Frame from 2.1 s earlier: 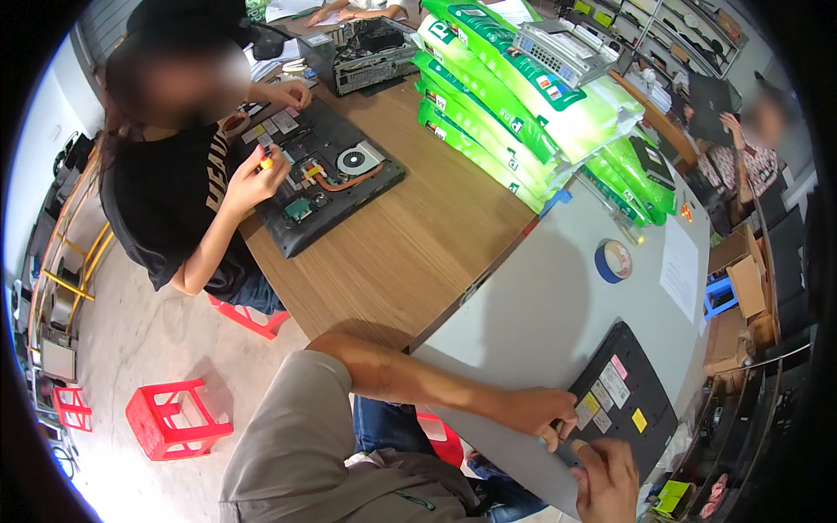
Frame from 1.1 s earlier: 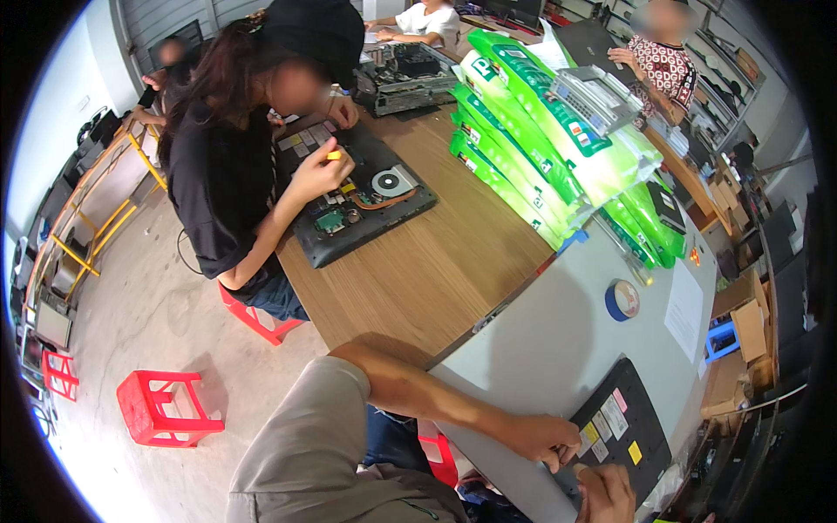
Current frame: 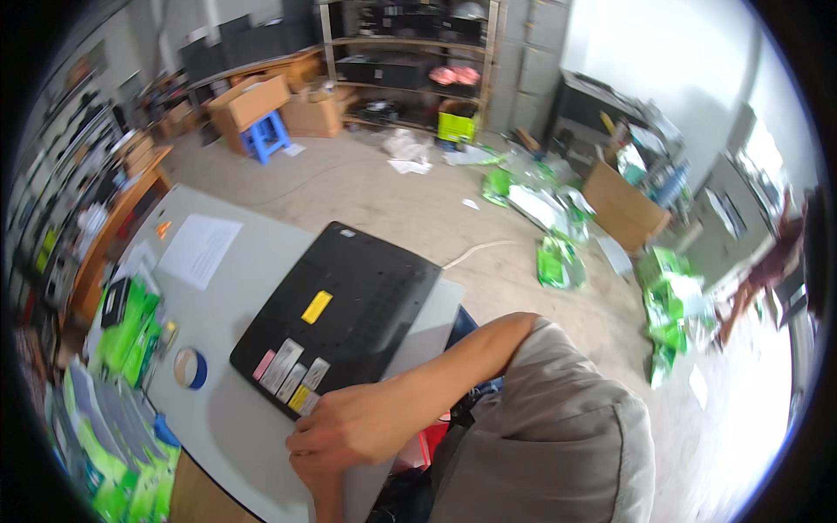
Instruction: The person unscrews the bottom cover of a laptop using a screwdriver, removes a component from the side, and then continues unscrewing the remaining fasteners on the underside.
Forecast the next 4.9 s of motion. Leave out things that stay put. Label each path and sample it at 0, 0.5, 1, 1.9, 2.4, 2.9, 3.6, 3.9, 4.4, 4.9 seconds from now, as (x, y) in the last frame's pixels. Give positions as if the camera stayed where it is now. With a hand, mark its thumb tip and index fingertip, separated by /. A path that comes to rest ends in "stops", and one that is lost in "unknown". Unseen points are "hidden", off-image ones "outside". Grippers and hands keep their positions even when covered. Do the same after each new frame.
screwdriver with red and yellow handle: hidden hidden (310, 422) (313, 436) (306, 430) (328, 408) (223, 319) (207, 331) (256, 320) (317, 304)
left hand: (326, 431)/(320, 431) (335, 442)/(335, 433) (338, 421)/(328, 415) (349, 424)/(343, 418) (345, 424)/(335, 415) (317, 417)/(320, 410) (304, 411)/(304, 404) (305, 410)/(306, 401) (311, 412)/(306, 402) (294, 428)/(265, 412)
right hand: (337, 465)/(313, 454) (343, 448)/(322, 452) (316, 414)/(300, 415) (325, 434)/(297, 437) (318, 431)/(292, 429) (321, 416)/(286, 401) (210, 310)/(200, 292) (204, 331)/(202, 324) (307, 228)/(300, 219) (394, 248)/(388, 239)

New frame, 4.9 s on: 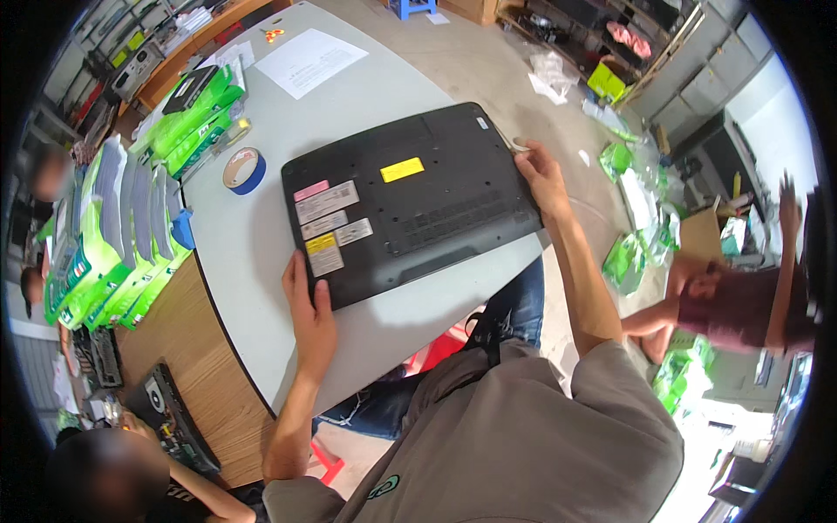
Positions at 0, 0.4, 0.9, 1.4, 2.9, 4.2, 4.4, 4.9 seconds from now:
black laptop with stickers: (405, 200) (347, 248) stops
screwdriver with red and yellow handle: (415, 168) (481, 184) (543, 269) (544, 263) (520, 264) (520, 237) stops
left hand: (320, 282)/(299, 253) (294, 338)/(283, 319) (434, 254)/(463, 240) (432, 257)/(462, 246) (506, 263)/(498, 259) (501, 262)/(491, 254) (504, 265)/(494, 257) (507, 268)/(497, 253)
right hand: (516, 157)/(514, 145) (489, 191)/(482, 181) (548, 269)/(542, 265) (545, 266)/(541, 260) (528, 279)/(513, 259) (523, 256)/(509, 244) stops

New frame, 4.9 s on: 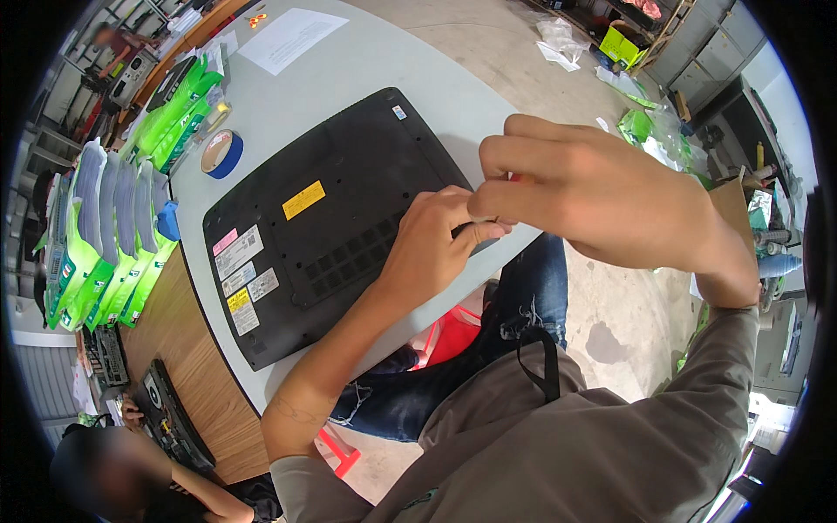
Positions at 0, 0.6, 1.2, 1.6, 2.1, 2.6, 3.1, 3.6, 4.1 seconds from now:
screwdriver with red and yellow handle: (515, 179) (523, 183) (534, 168) (314, 27) (251, 115) (407, 55) (477, 227) (414, 261) (426, 256)
left hand: (511, 236)/(499, 218) (490, 239)/(489, 221) (483, 240)/(484, 208) (486, 220)/(472, 190) (503, 223)/(476, 177) (415, 201)/(427, 178) (399, 262)/(413, 250) (424, 262)/(445, 261) (432, 260)/(442, 261)
right hand: (522, 219)/(502, 205) (535, 172)/(534, 152) (545, 145)/(543, 128) (328, 11)/(326, 9) (249, 109)/(256, 105) (413, 27)/(410, 31) (485, 215)/(491, 204) (441, 251)/(425, 253) (453, 258)/(444, 239)

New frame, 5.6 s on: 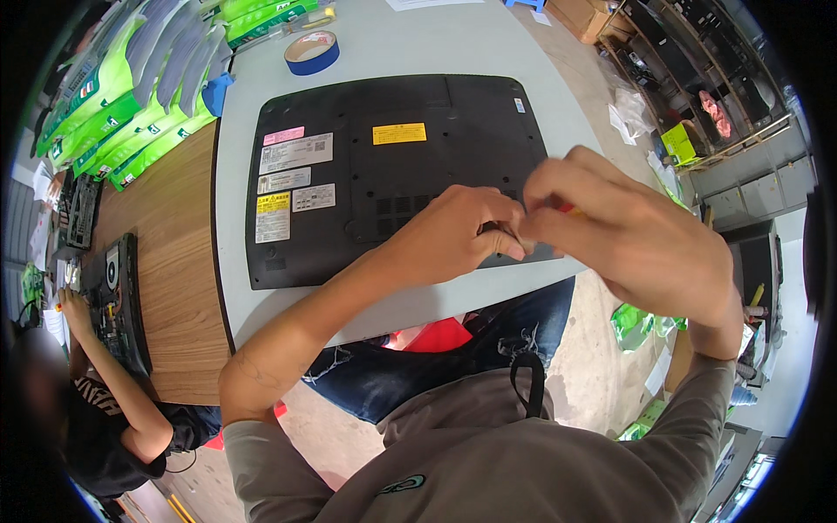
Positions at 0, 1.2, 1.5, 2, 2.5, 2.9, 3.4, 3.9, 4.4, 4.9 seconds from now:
screwdriver with red and yellow handle: (556, 209) (532, 236) (546, 239) (543, 226) (557, 235) (565, 242) (561, 242) (576, 229) (564, 226) (577, 215)
left hand: (520, 251)/(518, 238) (528, 260)/(526, 230) (522, 271)/(519, 240) (522, 267)/(506, 240) (532, 265)/(530, 242) (541, 260)/(540, 238) (528, 252)/(530, 236) (530, 254)/(529, 229) (544, 248)/(540, 223) (548, 236)/(540, 212)
right hand: (554, 258)/(546, 224) (555, 251)/(550, 213) (553, 262)/(550, 235) (552, 258)/(548, 221) (563, 246)/(549, 221) (576, 234)/(555, 212) (582, 236)/(573, 225) (589, 222)/(586, 208) (584, 212)/(573, 203) (603, 200)/(598, 179)

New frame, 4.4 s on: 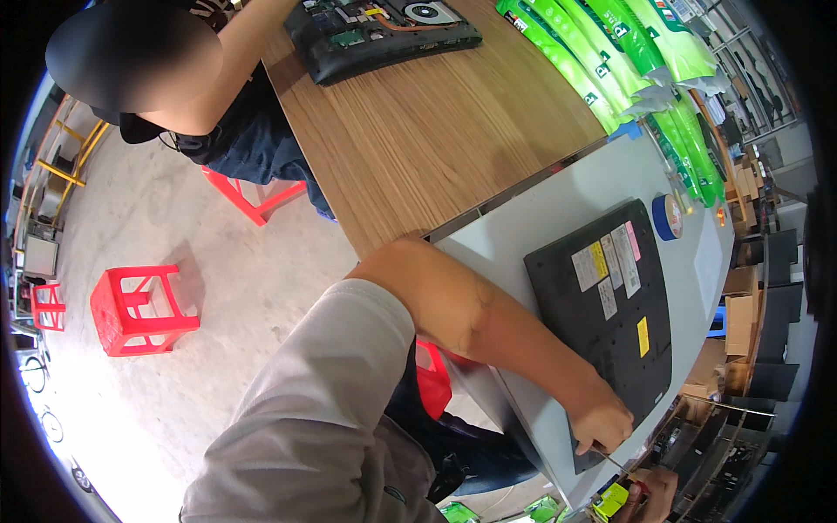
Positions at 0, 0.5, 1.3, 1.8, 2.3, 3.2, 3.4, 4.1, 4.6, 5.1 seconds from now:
screwdriver with red and yellow handle: (629, 473) (632, 475) (620, 481) (616, 481) (617, 481) (613, 483) (616, 484) (623, 475) (626, 472) (631, 478)
left hand: (572, 457)/(587, 446) (581, 456)/(594, 442) (597, 441)/(594, 445) (584, 445)/(584, 451) (586, 443)/(587, 448) (582, 447)/(585, 451) (582, 445)/(586, 450) (582, 456)/(591, 454) (582, 459)/(586, 452) (596, 447)/(597, 450)
right hand: (643, 480)/(643, 471) (649, 484)/(653, 474) (623, 489)/(631, 483) (611, 495)/(625, 485) (619, 493)/(629, 484) (618, 500)/(626, 488) (620, 500)/(627, 488) (619, 486)/(634, 475) (622, 480)/(639, 470) (628, 482)/(646, 475)

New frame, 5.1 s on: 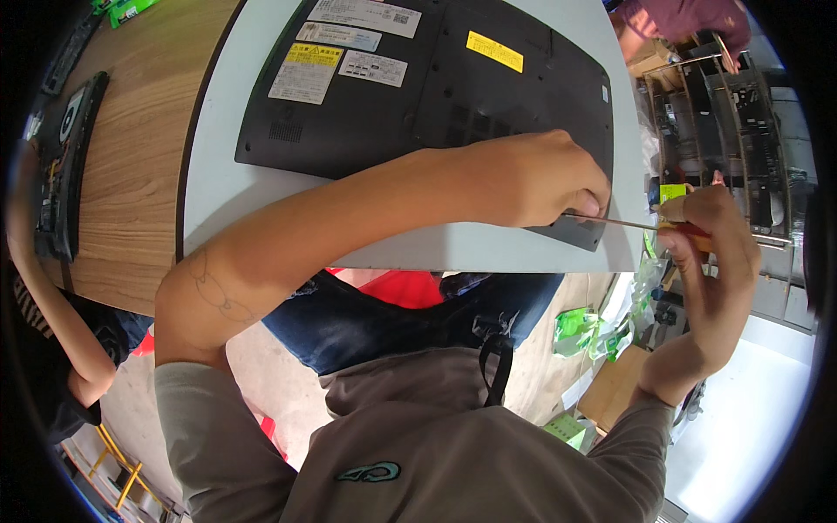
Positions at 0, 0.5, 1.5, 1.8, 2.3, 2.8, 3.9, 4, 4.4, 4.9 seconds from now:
screwdriver with red and yellow handle: (658, 229) (717, 63) (751, 151) (624, 174) (485, 132) (461, 125) (428, 128) (435, 111) (412, 143) (444, 148)
left hand: (578, 216)/(586, 215) (551, 181)/(579, 182) (524, 82)/(531, 74) outside (356, 31)/(367, 26) (356, 33)/(367, 28) (346, 11)/(359, 4) outside outside outside
right hand: (659, 237)/(677, 213) (730, 59)/(722, 43) (776, 153)/(784, 137) (675, 185)/(688, 134) (522, 133)/(536, 84) (475, 87)/(497, 62) (479, 149)/(441, 98) (491, 133)/(441, 95) (441, 231)/(430, 166) (465, 198)/(452, 144)

